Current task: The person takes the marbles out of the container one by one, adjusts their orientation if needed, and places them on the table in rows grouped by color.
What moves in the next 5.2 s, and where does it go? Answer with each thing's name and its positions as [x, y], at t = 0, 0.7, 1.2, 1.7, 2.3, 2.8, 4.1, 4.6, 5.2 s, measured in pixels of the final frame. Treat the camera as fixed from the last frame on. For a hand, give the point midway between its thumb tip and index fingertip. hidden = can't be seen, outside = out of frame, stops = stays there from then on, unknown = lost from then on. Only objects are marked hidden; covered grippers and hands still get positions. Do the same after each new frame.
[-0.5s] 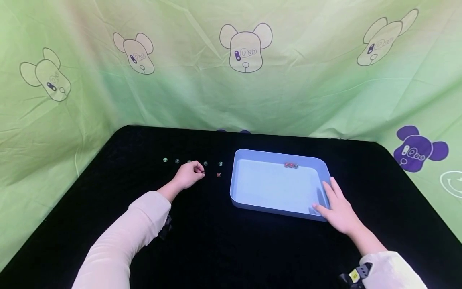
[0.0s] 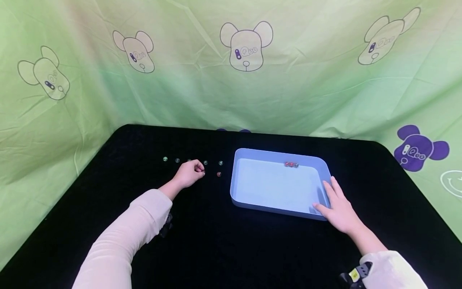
left hand: [216, 172] [217, 172] [216, 171] [213, 171] [218, 177] [230, 185] [255, 187] [262, 184] [277, 179]

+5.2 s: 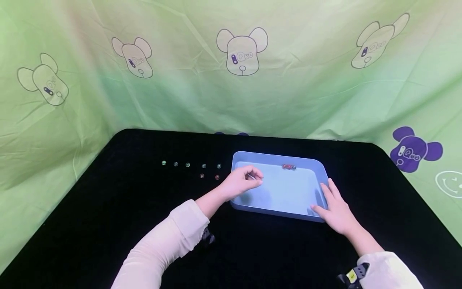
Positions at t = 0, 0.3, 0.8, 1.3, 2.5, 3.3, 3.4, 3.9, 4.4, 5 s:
left hand: [274, 181] [280, 176] [285, 172] [290, 170] [299, 169] [299, 164] stops

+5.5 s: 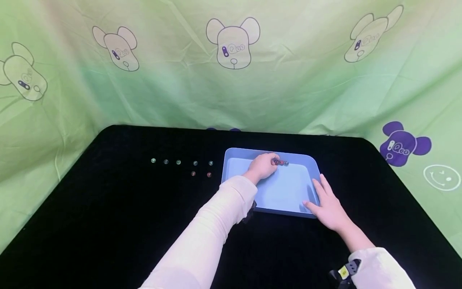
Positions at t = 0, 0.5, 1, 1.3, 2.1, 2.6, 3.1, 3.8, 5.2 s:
red glass marble: [278, 162] [278, 162] [277, 163] [276, 163] [275, 163] [273, 166] [272, 169] [268, 170] [227, 168]
left hand: [290, 163] [290, 163] [289, 163] [289, 163] [286, 164] [285, 166] [284, 169] [279, 171] [240, 170]

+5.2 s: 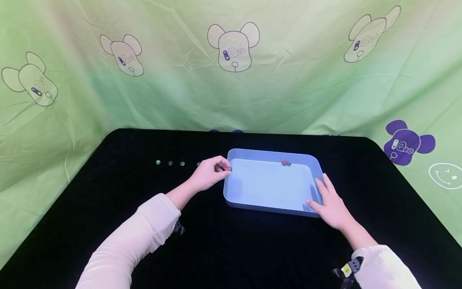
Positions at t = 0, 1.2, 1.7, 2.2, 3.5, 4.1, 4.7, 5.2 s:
red glass marble: [230, 169] [193, 173] [182, 173] [180, 173] [180, 173] [180, 173] hidden hidden
left hand: [242, 170] [206, 173] [194, 173] [192, 173] [192, 173] [191, 172] [200, 168] [211, 168]

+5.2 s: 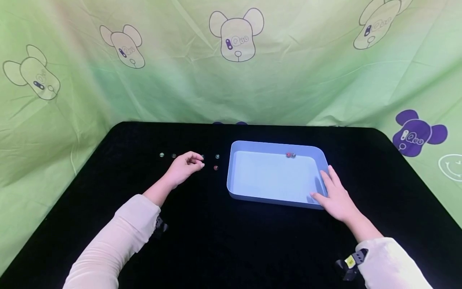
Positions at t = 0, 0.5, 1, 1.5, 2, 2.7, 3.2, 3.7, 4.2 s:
left hand: [215, 162] [231, 160] [252, 159] [271, 160] [282, 159] [290, 157] [297, 156] [300, 155] [302, 155]

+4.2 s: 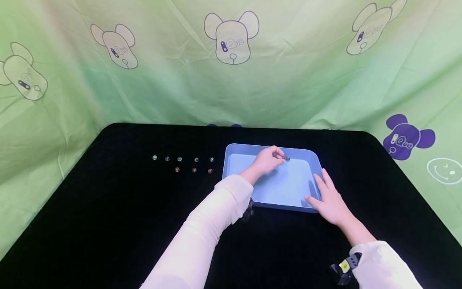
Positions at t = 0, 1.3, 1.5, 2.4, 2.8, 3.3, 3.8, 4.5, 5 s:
red glass marble: [284, 157] [284, 157] [283, 158] [282, 160] [281, 160] [277, 160] [274, 158] [269, 162] [261, 165]
left hand: [296, 158] [296, 158] [296, 158] [295, 162] [293, 163] [288, 160] [285, 158] [281, 164] [273, 166]

